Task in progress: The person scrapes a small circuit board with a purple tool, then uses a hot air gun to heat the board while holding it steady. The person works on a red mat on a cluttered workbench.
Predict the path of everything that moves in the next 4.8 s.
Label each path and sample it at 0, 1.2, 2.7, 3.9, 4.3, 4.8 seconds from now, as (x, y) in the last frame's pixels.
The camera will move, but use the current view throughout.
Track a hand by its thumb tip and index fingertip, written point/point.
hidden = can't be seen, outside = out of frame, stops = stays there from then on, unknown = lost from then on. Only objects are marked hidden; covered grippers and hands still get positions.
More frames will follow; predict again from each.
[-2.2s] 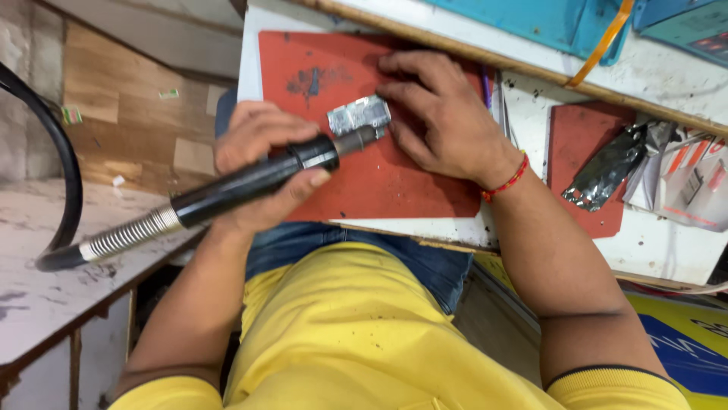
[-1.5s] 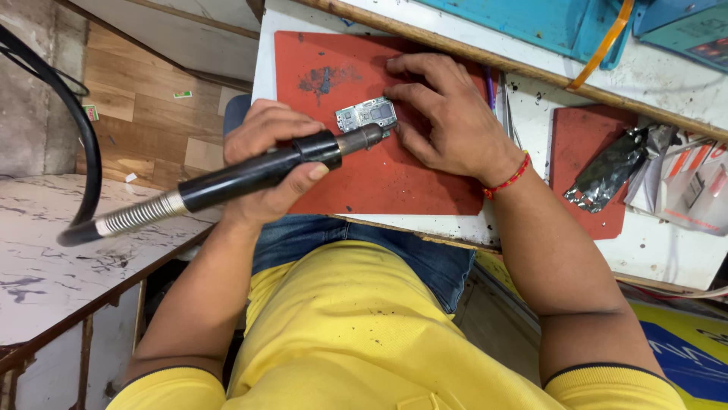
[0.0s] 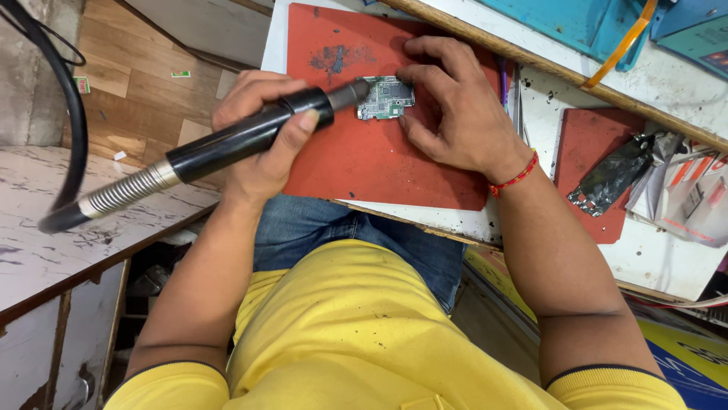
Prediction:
black hot air gun: (239, 141) (246, 151) (252, 159) (257, 158) (249, 146) (262, 156)
left hand: (322, 128)/(310, 103) (331, 130)/(313, 104) (325, 138)/(311, 109) (334, 138)/(316, 104) (334, 135)/(317, 106) (344, 142)/(325, 109)

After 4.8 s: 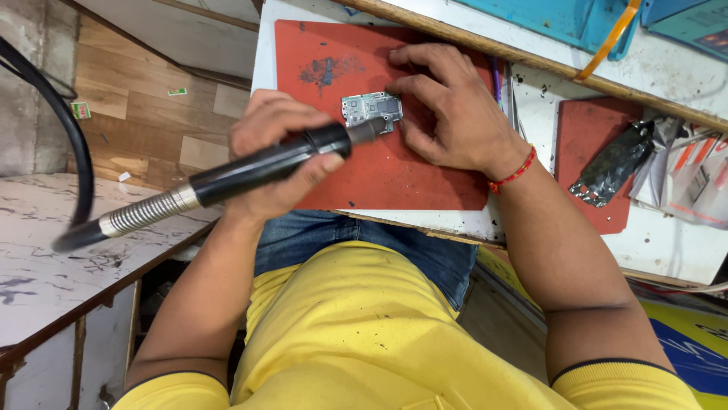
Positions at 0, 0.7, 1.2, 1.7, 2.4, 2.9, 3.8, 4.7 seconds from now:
black hot air gun: (259, 170) (257, 170) (255, 173) (255, 175) (244, 167) (238, 160) (251, 177) (231, 153)
small green circuit board: (372, 112) (373, 107) (372, 105) (377, 103) (379, 98) (382, 96) (380, 102) (378, 103)
left hand: (339, 150)/(319, 119) (330, 146)/(311, 117) (325, 146)/(308, 119) (323, 151)/(312, 125) (314, 138)/(299, 116) (312, 139)/(294, 112) (319, 149)/(304, 124) (317, 139)/(300, 109)
right hand: (409, 124)/(394, 88) (407, 117)/(399, 82) (408, 114)/(400, 80) (403, 125)/(393, 72) (406, 120)/(393, 72) (409, 120)/(397, 71) (406, 122)/(394, 73) (405, 124)/(395, 77)

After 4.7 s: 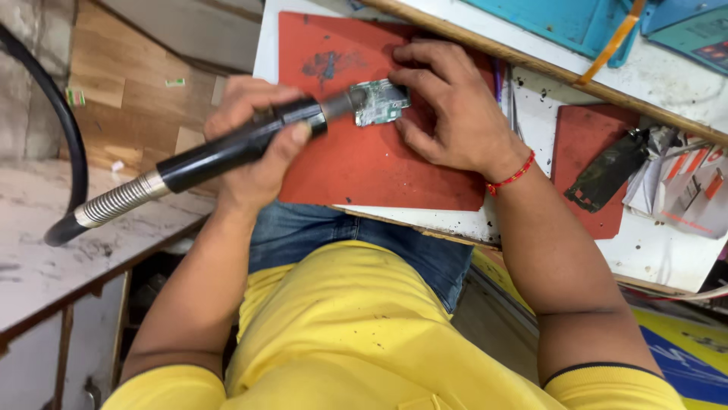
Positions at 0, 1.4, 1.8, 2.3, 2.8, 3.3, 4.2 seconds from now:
black hot air gun: (232, 149) (242, 154) (247, 160) (235, 156) (233, 154) (236, 156) (238, 152)

